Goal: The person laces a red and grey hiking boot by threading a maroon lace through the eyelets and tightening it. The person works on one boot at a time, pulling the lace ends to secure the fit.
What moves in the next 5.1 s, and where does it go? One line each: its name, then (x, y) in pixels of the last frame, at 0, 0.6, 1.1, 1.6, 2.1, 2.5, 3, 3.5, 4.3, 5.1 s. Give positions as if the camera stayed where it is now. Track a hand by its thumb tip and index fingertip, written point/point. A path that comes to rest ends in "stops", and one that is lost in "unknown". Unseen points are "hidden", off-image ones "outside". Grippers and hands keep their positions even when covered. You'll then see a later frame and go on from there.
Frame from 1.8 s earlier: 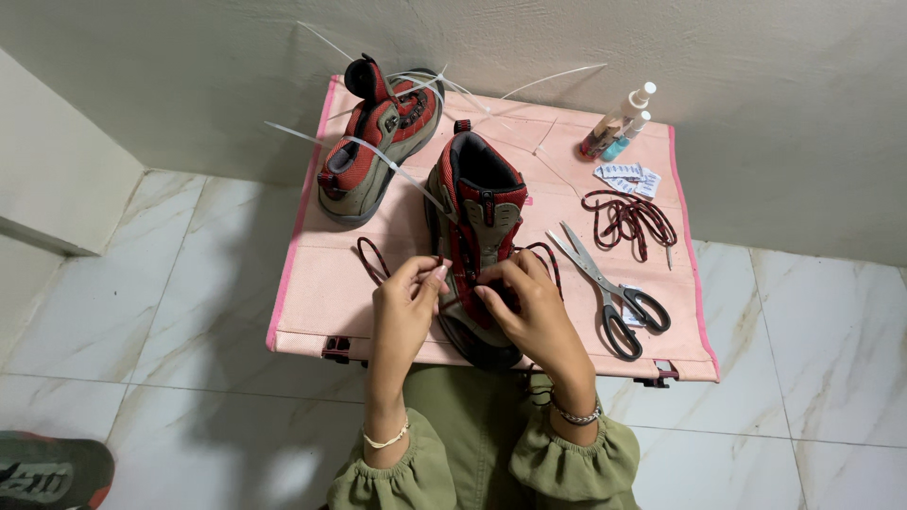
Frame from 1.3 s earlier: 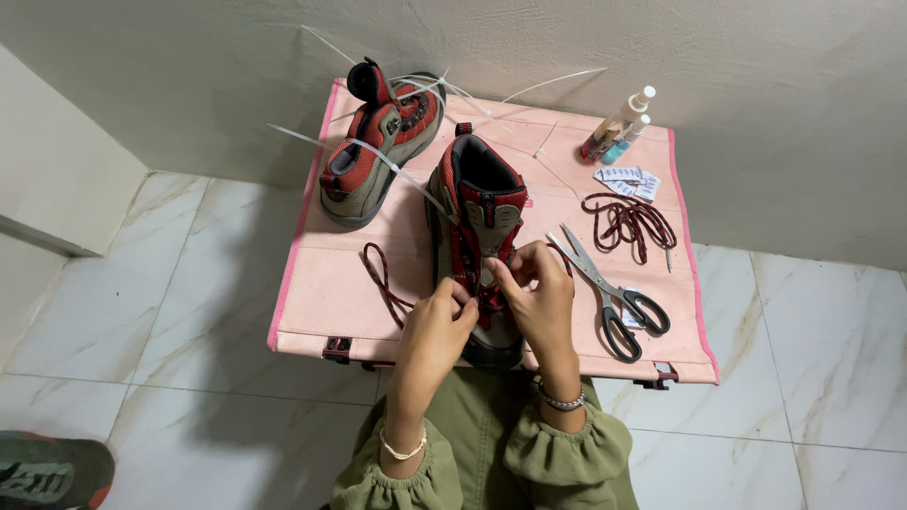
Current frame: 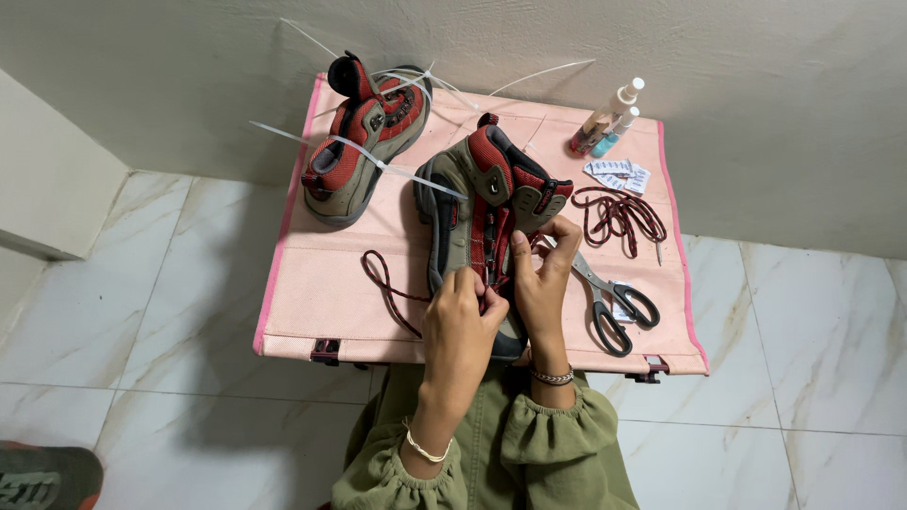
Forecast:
maroon shoelace: (489, 280) (508, 278) (510, 275) (509, 271) (496, 270) (499, 266) (496, 261) (474, 260) (471, 278) (492, 269)
left hand: (488, 292)/(477, 295) (508, 291)/(499, 295) (511, 293)/(501, 296) (505, 284)/(499, 291) (496, 275)/(486, 283) (502, 263)/(481, 246) (491, 261)/(486, 257) (412, 229)/(413, 228) (464, 271)/(455, 277) (491, 262)/(476, 262)
right hand: (521, 233)/(546, 231) (530, 233)/(541, 233) (531, 233)/(541, 235) (530, 237)/(541, 233) (506, 256)/(510, 248) (518, 244)/(509, 242) (518, 245)/(508, 244) (515, 250)/(513, 243) (510, 249)/(494, 243) (528, 245)/(514, 239)

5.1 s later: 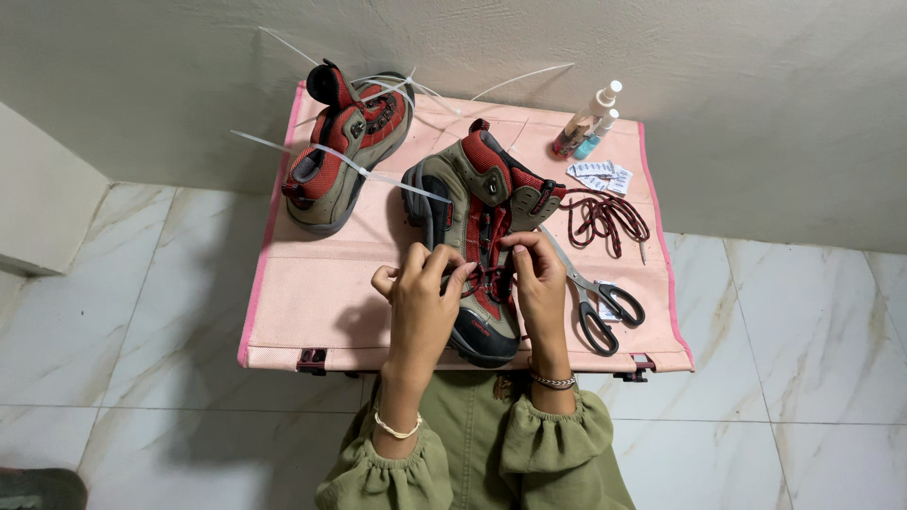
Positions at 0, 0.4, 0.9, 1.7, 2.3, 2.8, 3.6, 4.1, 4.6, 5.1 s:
red and grey hiking boot: (479, 239) (486, 240) (485, 240) (484, 240) (479, 238) (476, 238) (474, 238) (472, 239) (452, 248) (453, 248)
maroon shoelace: (478, 273) (456, 254) (492, 271) (464, 239) (476, 260) (482, 271) (467, 265) (481, 275) (467, 289) (476, 281)
left hand: (476, 266)/(461, 266) (345, 244)/(367, 248) (492, 268)/(491, 230) (415, 247)/(368, 226) (443, 248)/(448, 243) (474, 254)/(464, 251) (429, 245)/(429, 247) (464, 268)/(456, 265) (416, 266)/(408, 269) (467, 290)/(459, 280)
right hand: (513, 248)/(499, 243) (526, 244)/(512, 239) (522, 243)/(509, 237) (521, 247)/(509, 241) (515, 248)/(505, 240) (490, 266)/(500, 240) (489, 275)/(491, 266) (515, 268)/(496, 250) (508, 265)/(499, 247) (491, 255)/(487, 255)

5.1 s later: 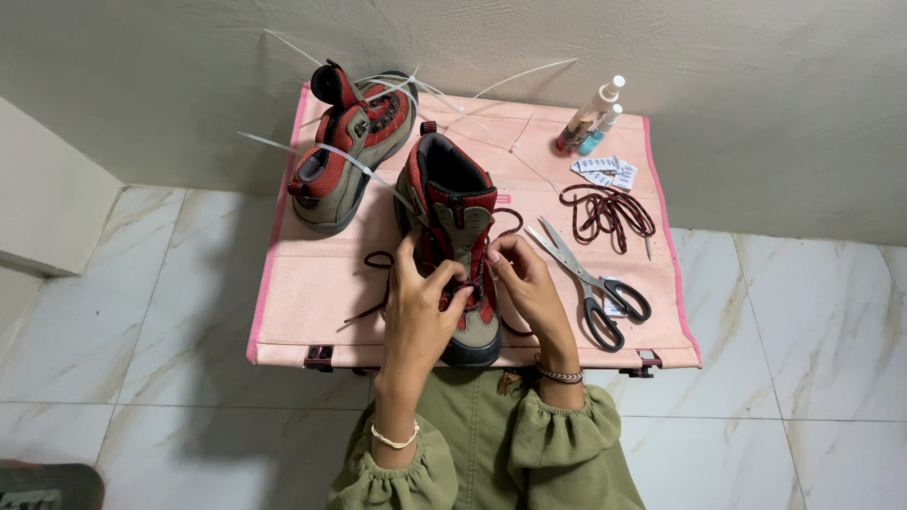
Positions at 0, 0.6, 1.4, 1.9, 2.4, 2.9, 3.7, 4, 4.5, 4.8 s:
maroon shoelace: (478, 278) (485, 276) (487, 267) (498, 257) (503, 229) (499, 222) (498, 224) (500, 228) (469, 256) (459, 248)
left hand: (468, 287)/(460, 277) (470, 297)/(451, 298) (463, 261)/(484, 220) (470, 270)/(478, 218) (469, 260)/(479, 234) (476, 201)/(395, 179) (471, 215)/(404, 180) (468, 211)/(407, 183) (452, 255)/(462, 259) (419, 268)/(437, 288)
right hand: (492, 252)/(489, 252) (491, 259)/(492, 259) (501, 254)/(507, 250) (507, 250)/(509, 250) (482, 217)/(493, 216) (479, 215)/(490, 216) (481, 218)/(489, 216) (499, 227)/(493, 223) (435, 296)/(439, 298) (527, 263)/(503, 216)

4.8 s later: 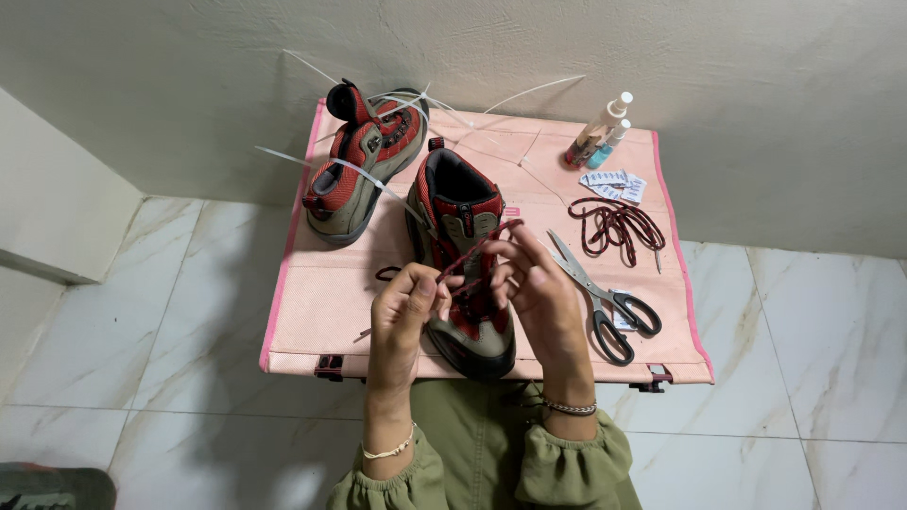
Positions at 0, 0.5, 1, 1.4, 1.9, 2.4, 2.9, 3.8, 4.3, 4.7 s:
maroon shoelace: (468, 258) (462, 291) (449, 313) (491, 302) (464, 308) (439, 290) (446, 290) stops
left hand: (429, 277)/(446, 297) (470, 296)/(486, 309) (436, 295)/(460, 302) (479, 314)/(487, 322) (503, 324)/(508, 308) (432, 273)/(438, 276) (432, 278)/(439, 289) (446, 299)/(444, 298) (447, 292)/(450, 297) (446, 289)/(452, 294)
right hand: (535, 273)/(511, 227) (471, 328)/(466, 342) (474, 331)/(447, 302) (535, 272)/(513, 275) (481, 292)/(483, 284) (465, 291)/(463, 281) (463, 286)/(464, 280) (452, 283)/(460, 284) (455, 287)/(461, 286) (473, 288)/(456, 276)

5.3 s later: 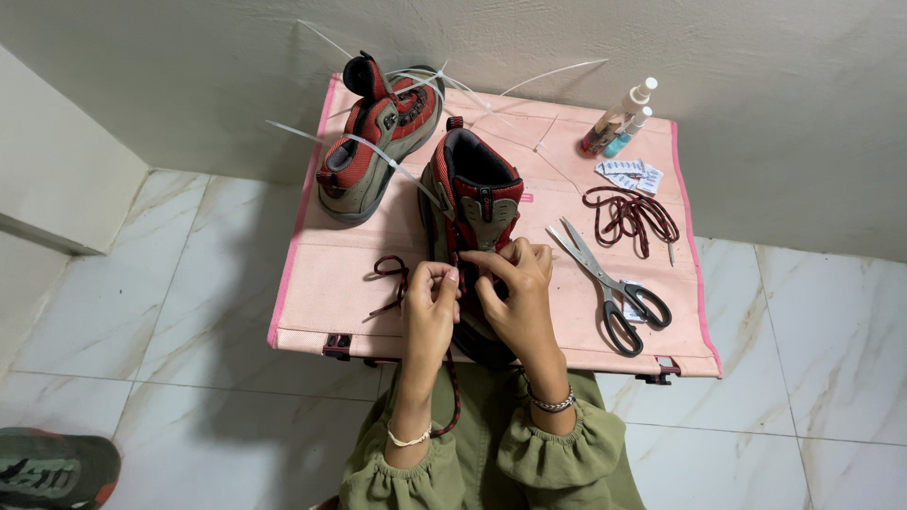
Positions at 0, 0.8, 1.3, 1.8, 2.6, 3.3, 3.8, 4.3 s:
maroon shoelace: (458, 273) (455, 260) (448, 262) (417, 287) (420, 288) (431, 267) (429, 268) (409, 272)
left hand: (451, 271)/(457, 275) (463, 255)/(452, 247) (432, 241)/(434, 237) (372, 259)/(367, 254) (357, 258)/(369, 259) (400, 252)/(417, 247) (443, 261)/(430, 245) (349, 258)/(364, 261)
right hand: (482, 274)/(461, 256) (483, 273)/(461, 244) (480, 269)/(463, 239) (485, 262)/(465, 235) (482, 264)/(468, 235) (486, 266)/(472, 237) stops

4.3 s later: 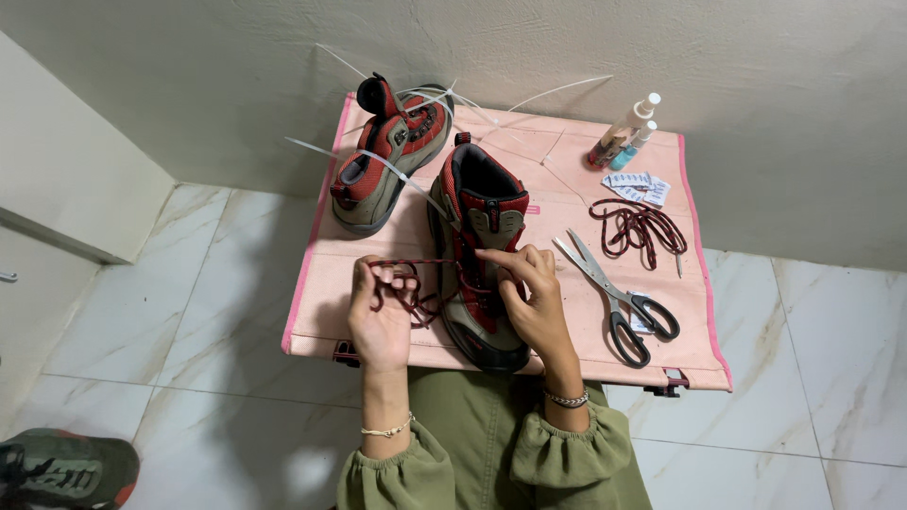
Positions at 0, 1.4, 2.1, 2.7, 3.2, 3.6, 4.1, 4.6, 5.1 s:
maroon shoelace: (418, 280) (456, 269) (455, 265) (453, 285) (484, 284) (433, 301) (453, 299) (436, 343) (483, 305)
left hand: (361, 266)/(375, 270) (462, 264)/(452, 247) (453, 261)/(434, 245) (428, 261)/(416, 244) (486, 304)/(485, 302) (328, 294)/(328, 297) (510, 377)/(501, 376) (405, 289)/(431, 261) (495, 326)/(502, 327)
right hand: (498, 279)/(479, 250) (484, 288)/(479, 252) (485, 281)/(497, 262) (461, 294)/(458, 277) (517, 281)/(513, 280) (504, 319)/(532, 319) (518, 310)/(452, 323) (453, 389)/(449, 406) (496, 301)/(472, 311)

